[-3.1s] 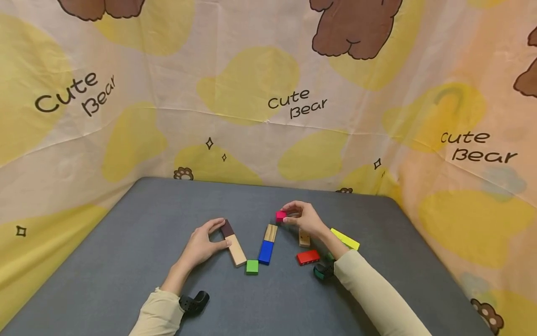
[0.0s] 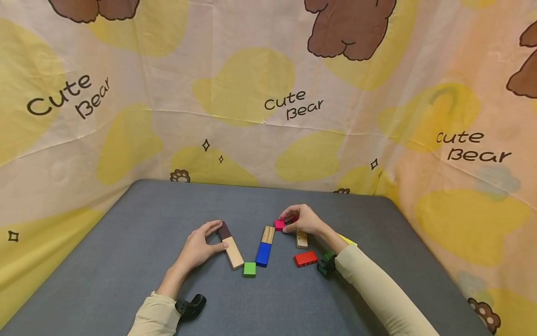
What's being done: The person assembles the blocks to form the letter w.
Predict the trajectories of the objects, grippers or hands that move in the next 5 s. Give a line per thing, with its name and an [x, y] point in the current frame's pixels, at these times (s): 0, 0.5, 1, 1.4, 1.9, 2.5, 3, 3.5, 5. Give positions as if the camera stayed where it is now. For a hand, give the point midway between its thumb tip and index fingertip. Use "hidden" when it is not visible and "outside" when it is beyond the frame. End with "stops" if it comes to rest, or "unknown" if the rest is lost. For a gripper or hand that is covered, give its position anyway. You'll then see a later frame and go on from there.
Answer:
right hand: [279, 225] [279, 224] [291, 212] [297, 212] [300, 214] [302, 217] [301, 220] [301, 227] [300, 239]

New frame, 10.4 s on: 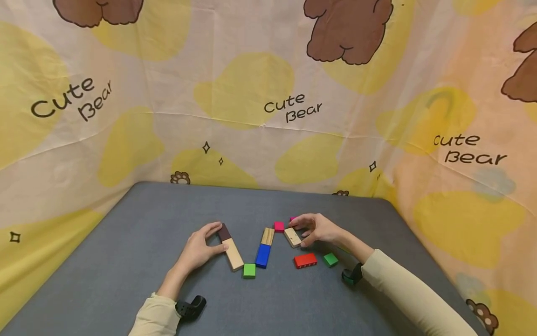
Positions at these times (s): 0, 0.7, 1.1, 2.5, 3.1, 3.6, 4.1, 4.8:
right hand: [293, 234] [304, 229] [308, 240] [303, 257] stops

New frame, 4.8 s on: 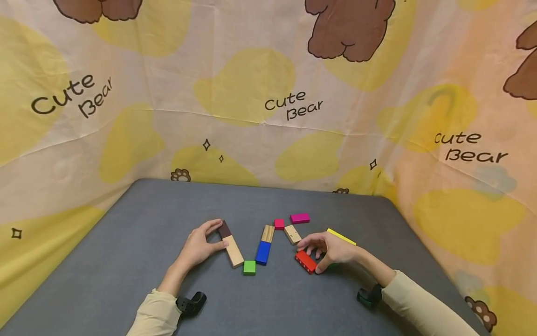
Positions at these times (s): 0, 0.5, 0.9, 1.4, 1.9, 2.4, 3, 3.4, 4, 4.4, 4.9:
red rectangular block: [305, 261] [306, 256] [313, 247] [309, 250] [306, 252] stops
right hand: [303, 258] [305, 252] [312, 245] [307, 247] [305, 250] [304, 249] [304, 248] [304, 248] [304, 249] [304, 248] [311, 233]

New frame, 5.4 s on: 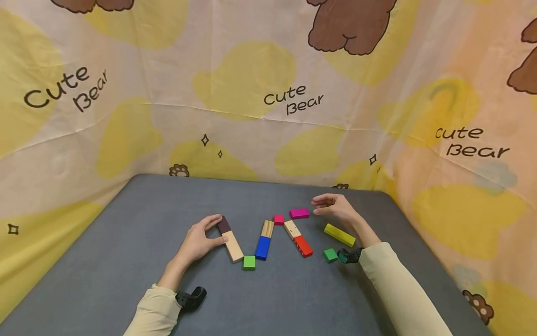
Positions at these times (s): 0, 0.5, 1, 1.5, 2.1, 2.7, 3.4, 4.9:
right hand: [311, 206] [302, 211] [301, 213] [302, 213] [301, 214] [307, 221] [329, 248] [320, 260]

